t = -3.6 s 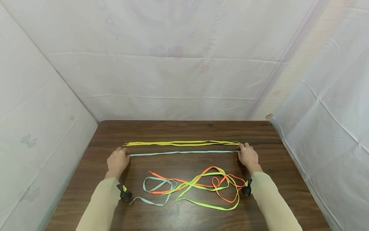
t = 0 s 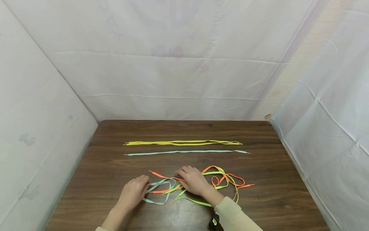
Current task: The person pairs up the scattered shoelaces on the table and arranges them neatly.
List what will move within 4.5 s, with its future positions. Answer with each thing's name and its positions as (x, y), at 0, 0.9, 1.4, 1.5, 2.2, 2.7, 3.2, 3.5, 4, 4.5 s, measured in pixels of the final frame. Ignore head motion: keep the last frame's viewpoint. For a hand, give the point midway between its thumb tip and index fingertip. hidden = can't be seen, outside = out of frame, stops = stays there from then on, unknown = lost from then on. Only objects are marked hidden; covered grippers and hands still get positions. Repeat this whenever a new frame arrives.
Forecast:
light blue shoelace: (159, 184) (160, 185) (162, 183) (162, 182) (164, 177) (171, 172) (175, 171) (176, 170) (180, 168) (182, 167)
left hand: (144, 186) (153, 185) (150, 187) (149, 187) (140, 185) (132, 181) (125, 180) (121, 179) (117, 177) (114, 174)
right hand: (172, 178) (160, 185) (164, 182) (165, 181) (183, 173) (199, 167) (210, 165) (217, 164) (229, 162) (237, 161)

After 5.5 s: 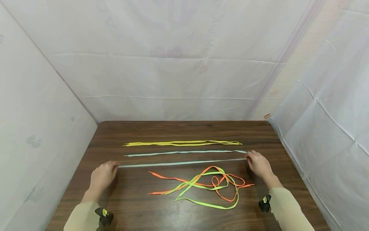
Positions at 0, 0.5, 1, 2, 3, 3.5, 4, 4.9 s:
light blue shoelace: (183, 163) (183, 157) stops
left hand: (112, 167) (113, 159) (114, 158) (115, 157) (114, 158) (122, 159) (136, 165) (156, 178)
right hand: (243, 159) (243, 154) (242, 151) (238, 152) (239, 154) (238, 154) (234, 157) (212, 165)

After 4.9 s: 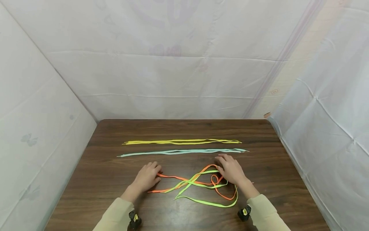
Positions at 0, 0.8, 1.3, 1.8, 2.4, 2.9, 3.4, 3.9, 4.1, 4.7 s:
orange shoelace: (201, 183) (200, 182) (183, 179) (179, 177) (179, 176) (180, 178) (182, 176) (182, 174) (182, 172) (179, 172)
left hand: (156, 176) (155, 175) (156, 173) (159, 172) (157, 173) (152, 174) (144, 173) (133, 172) (128, 172) (117, 171)
right hand: (211, 163) (195, 171) (181, 178) (176, 180) (178, 179) (180, 181) (189, 180) (197, 177) (200, 176) (209, 174)

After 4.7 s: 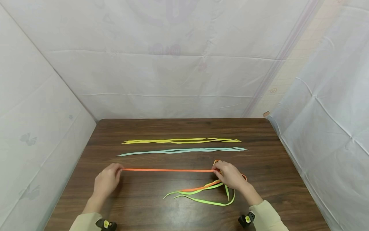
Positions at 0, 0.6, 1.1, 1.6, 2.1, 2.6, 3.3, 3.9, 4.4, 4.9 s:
orange shoelace: (179, 171) (174, 169) (174, 166) (176, 164) (179, 159) (182, 160) stops
left hand: (117, 171) (105, 173) (102, 171) (106, 167) (111, 163) (115, 163) (113, 167) (113, 166) (112, 166) (120, 166)
right hand: (208, 173) (216, 169) (226, 167) (234, 163) (237, 156) (239, 156) (241, 160) (240, 162) (238, 161) (225, 160)

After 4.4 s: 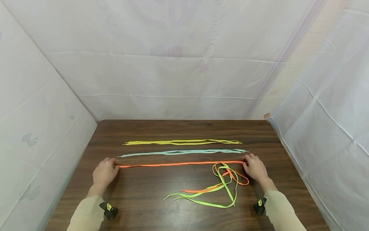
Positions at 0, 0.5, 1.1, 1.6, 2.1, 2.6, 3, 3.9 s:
orange shoelace: (226, 173) (226, 173) (226, 173) (221, 168) stops
left hand: (112, 167) (120, 167) (138, 169) (147, 170) (163, 171) (187, 176) (199, 186) (194, 188)
right hand: (239, 162) (225, 162) (215, 164) (218, 161) (219, 161) (220, 160) (221, 159) (223, 159)

